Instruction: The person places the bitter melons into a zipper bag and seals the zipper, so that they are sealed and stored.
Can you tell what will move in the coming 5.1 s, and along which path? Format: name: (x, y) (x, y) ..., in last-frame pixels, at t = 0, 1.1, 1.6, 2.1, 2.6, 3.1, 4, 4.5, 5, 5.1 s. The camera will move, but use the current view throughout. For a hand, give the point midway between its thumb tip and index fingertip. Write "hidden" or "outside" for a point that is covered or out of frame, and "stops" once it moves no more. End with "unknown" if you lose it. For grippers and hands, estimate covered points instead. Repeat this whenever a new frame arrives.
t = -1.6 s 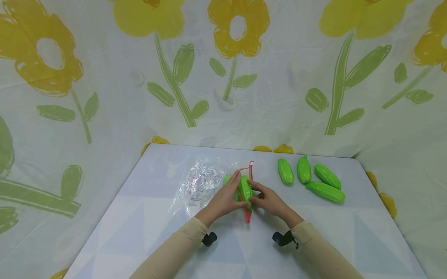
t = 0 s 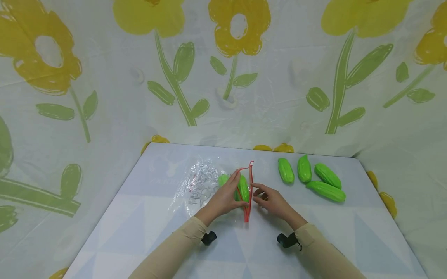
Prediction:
green bitter melon: (286, 171) (286, 171) (286, 171) (285, 170) (285, 170) (283, 185) (281, 192) (280, 193) stops
right hand: (250, 193) (283, 183) (289, 175) (287, 171) (285, 173) (283, 189) (281, 190) (279, 192) stops

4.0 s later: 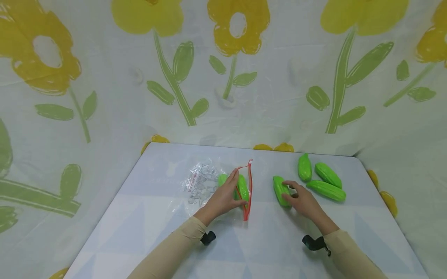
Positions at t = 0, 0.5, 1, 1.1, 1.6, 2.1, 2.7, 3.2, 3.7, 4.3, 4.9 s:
green bitter melon: (281, 191) (280, 192) (278, 194) (278, 194) (275, 192) (268, 191) (259, 193) (252, 192) (246, 191) stops
right hand: (282, 190) (279, 192) (278, 193) (278, 193) (274, 191) (268, 192) (260, 195) (253, 193) (246, 191) stops

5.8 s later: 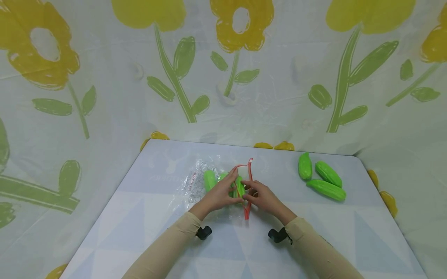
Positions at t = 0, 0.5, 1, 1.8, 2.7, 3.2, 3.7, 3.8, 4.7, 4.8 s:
green bitter melon: (327, 190) (327, 190) (327, 190) (327, 190) (326, 188) (325, 189) (312, 194) (307, 196) (286, 195) (286, 196)
right hand: (240, 190) (247, 189) (263, 189) (294, 190) (327, 188) (327, 191) (310, 196) (305, 196) (285, 194) (285, 194)

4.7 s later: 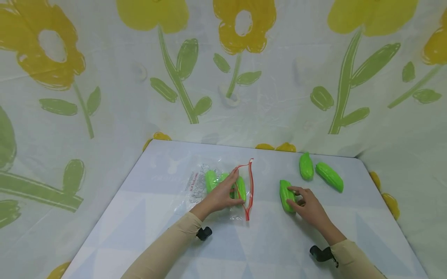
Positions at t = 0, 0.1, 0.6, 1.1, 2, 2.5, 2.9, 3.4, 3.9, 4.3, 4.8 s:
green bitter melon: (287, 196) (287, 197) (287, 196) (286, 197) (281, 195) (272, 195) (264, 195) (257, 192) (251, 191) (247, 191) (245, 190)
right hand: (287, 195) (287, 195) (288, 196) (287, 196) (281, 194) (274, 196) (265, 196) (257, 192) (250, 190) (246, 190) (245, 191)

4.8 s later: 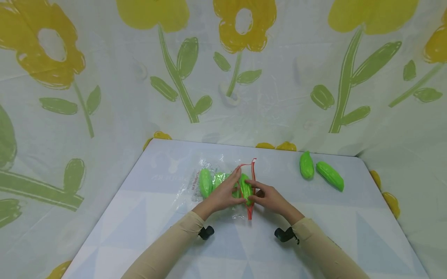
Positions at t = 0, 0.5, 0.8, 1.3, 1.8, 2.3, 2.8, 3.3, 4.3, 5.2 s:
green bitter melon: (307, 166) (307, 166) (307, 166) (307, 166) (307, 166) (307, 166) (307, 166) (306, 165) (306, 166) (299, 181)
right hand: (245, 190) (244, 190) (244, 191) (248, 190) (257, 190) (275, 185) (297, 176) (307, 170) (306, 167) (298, 185)

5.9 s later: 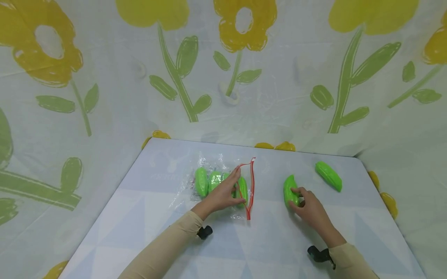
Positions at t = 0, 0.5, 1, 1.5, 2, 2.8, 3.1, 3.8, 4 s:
green bitter melon: (291, 193) (290, 193) (290, 193) (290, 193) (285, 192) (274, 193) (272, 193) (262, 193) (262, 192)
right hand: (290, 198) (289, 197) (288, 197) (289, 196) (285, 195) (275, 200) (273, 199) (263, 200) (262, 198)

